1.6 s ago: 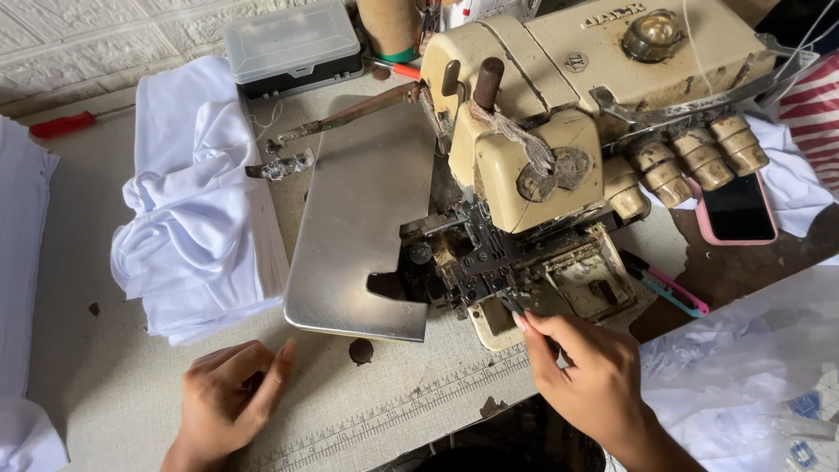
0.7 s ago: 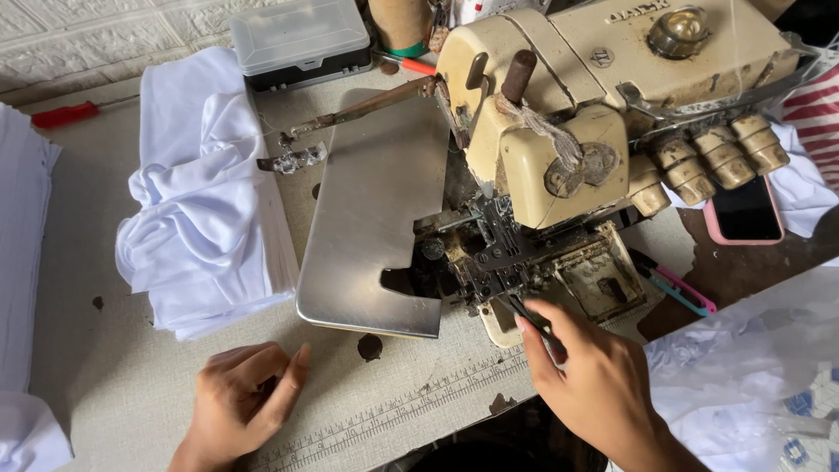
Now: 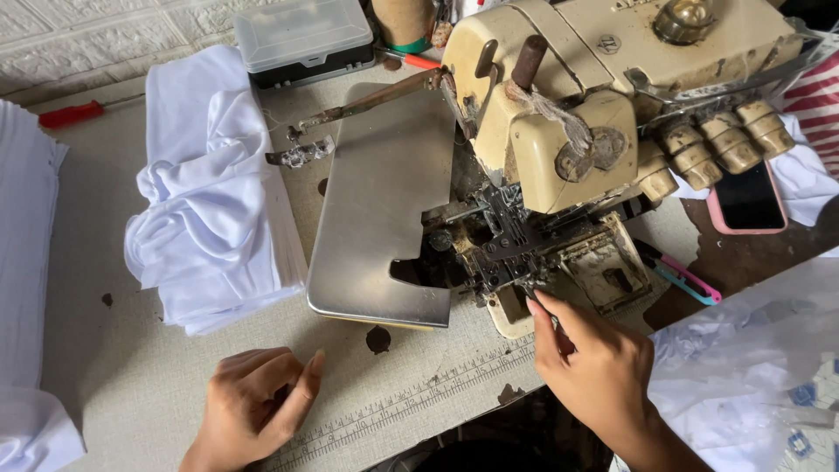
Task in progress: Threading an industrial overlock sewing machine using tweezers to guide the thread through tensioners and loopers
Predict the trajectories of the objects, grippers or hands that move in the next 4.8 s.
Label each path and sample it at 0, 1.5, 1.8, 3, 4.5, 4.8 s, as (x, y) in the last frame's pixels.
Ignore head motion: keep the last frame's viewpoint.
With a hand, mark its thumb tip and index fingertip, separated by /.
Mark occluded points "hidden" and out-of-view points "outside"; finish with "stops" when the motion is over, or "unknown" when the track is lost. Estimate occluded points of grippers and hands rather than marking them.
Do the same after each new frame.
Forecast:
black metal tweezers: (545, 312) (591, 339) (598, 311) (581, 269) (595, 277) (575, 268)
right hand: (539, 306)/(538, 302) (572, 338)/(571, 318) (590, 315)/(591, 305) (563, 266)/(567, 250) (573, 278)/(574, 261) (556, 267)/(558, 256)

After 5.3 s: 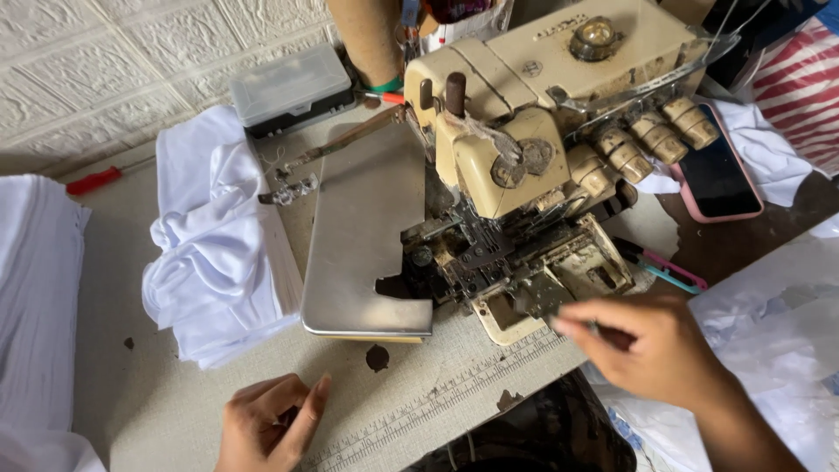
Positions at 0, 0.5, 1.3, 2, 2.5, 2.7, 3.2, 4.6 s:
black metal tweezers: (587, 328) (574, 268) (582, 338) (548, 355) (613, 327) (628, 323) (635, 320) (563, 237)
left hand: (329, 385)/(298, 429) (328, 385)/(300, 426) (330, 385)/(302, 427) (335, 392)/(306, 429) (387, 431)/(367, 448) (474, 458)/(484, 390) (520, 387)/(505, 319) (499, 418)/(482, 418)
right hand: (563, 334)/(556, 323) (550, 265)/(556, 256) (556, 340)/(556, 325) (541, 360)/(544, 346) (614, 341)/(619, 328) (608, 335)/(628, 317) (582, 325)/(630, 334) (565, 240)/(565, 250)

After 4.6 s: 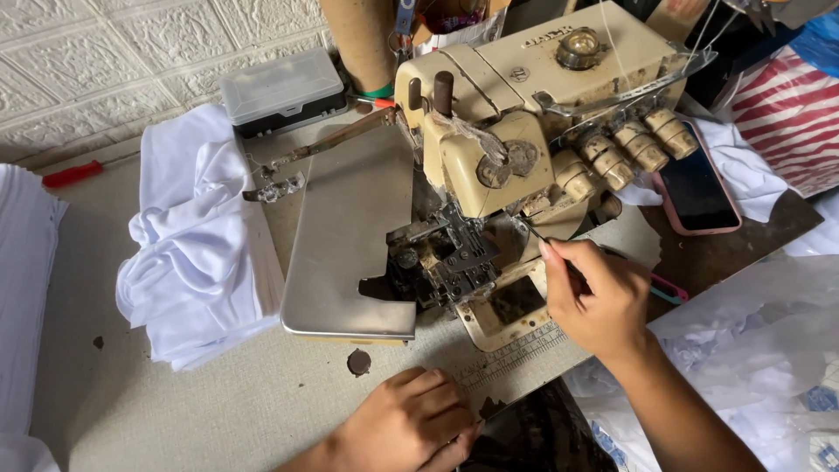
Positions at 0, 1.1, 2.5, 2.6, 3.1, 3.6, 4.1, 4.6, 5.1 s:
black metal tweezers: (548, 244) (602, 314) (639, 229) (642, 234) (649, 205) (655, 176) (795, 48) (763, 171) (828, 140)
white fabric scrap: (743, 173) (743, 173) (743, 173) (743, 173) (738, 166) (698, 168) (764, 113) (723, 184) (761, 151)
phone in pink case: (696, 187) (696, 187) (696, 187) (696, 187) (696, 187) (700, 195) (775, 174) (752, 178) (752, 178)
left hand: (480, 426)/(463, 427) (482, 422)/(459, 424) (465, 400)/(450, 365) (455, 393)/(451, 368) (483, 427)/(449, 430) (479, 427)/(442, 436) (473, 414)/(442, 425) (480, 419)/(452, 428) (517, 421)/(487, 419)
right hand: (549, 246)/(550, 257) (578, 303)/(581, 296) (626, 191)/(658, 190) (649, 195)/(636, 189) (633, 210)/(635, 196) (706, 172)/(695, 163) outside (792, 137)/(789, 132) outside

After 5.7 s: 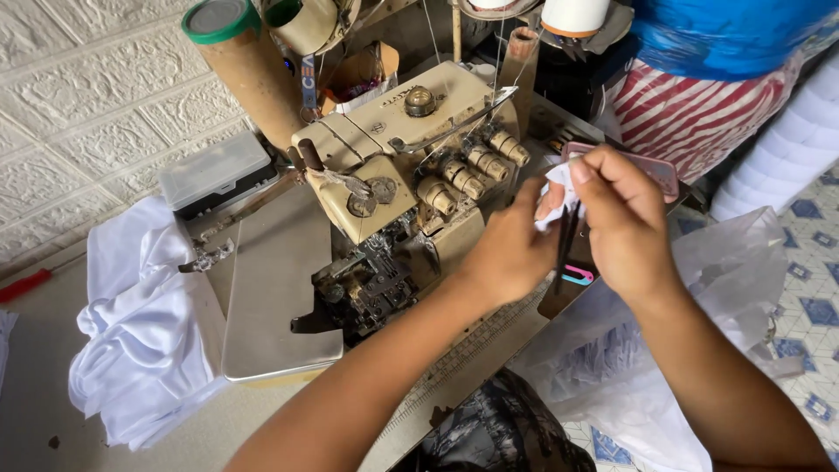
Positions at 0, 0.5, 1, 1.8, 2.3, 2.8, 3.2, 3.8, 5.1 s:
black metal tweezers: (566, 243) (747, 129) (686, 249) (626, 367) (584, 386) (580, 331) (512, 330) (488, 340) (517, 312)
white fabric scrap: (556, 197) (736, 75) (653, 273) (495, 367) (480, 358) (475, 378) (416, 365) (414, 364) (483, 311)
left hand: (550, 232)/(550, 194) (699, 72)/(698, 45) (657, 304)/(655, 263) (448, 377)/(471, 350) (456, 392)/(458, 314) (463, 401)/(459, 300) (419, 392)/(423, 295) (410, 378)/(420, 293) (470, 395)/(483, 398)
right hand: (577, 165)/(564, 197) (765, 80)/(730, 56) unknown

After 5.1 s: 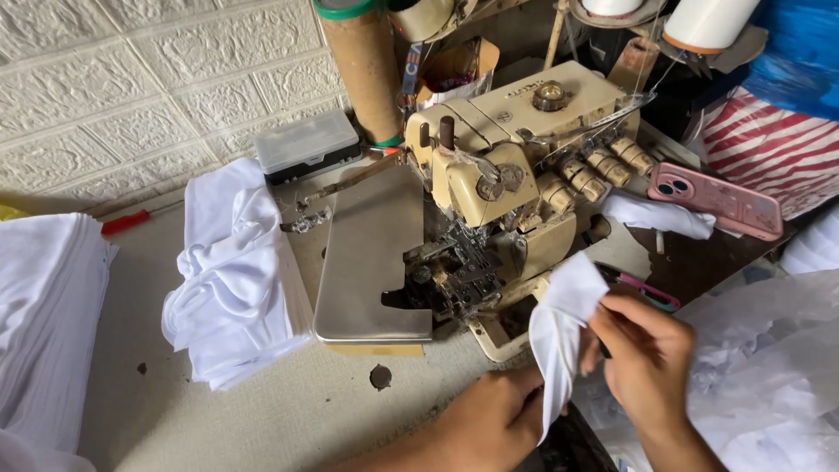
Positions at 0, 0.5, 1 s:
black metal tweezers: (603, 328) (533, 266) (532, 277)
white fabric scrap: (561, 321) (520, 296) (522, 304)
left hand: (547, 402)/(560, 407) (525, 410)/(527, 392) (528, 387)/(531, 359)
right hand: (590, 322)/(593, 301) (539, 264)/(535, 278) (527, 263)/(524, 275)

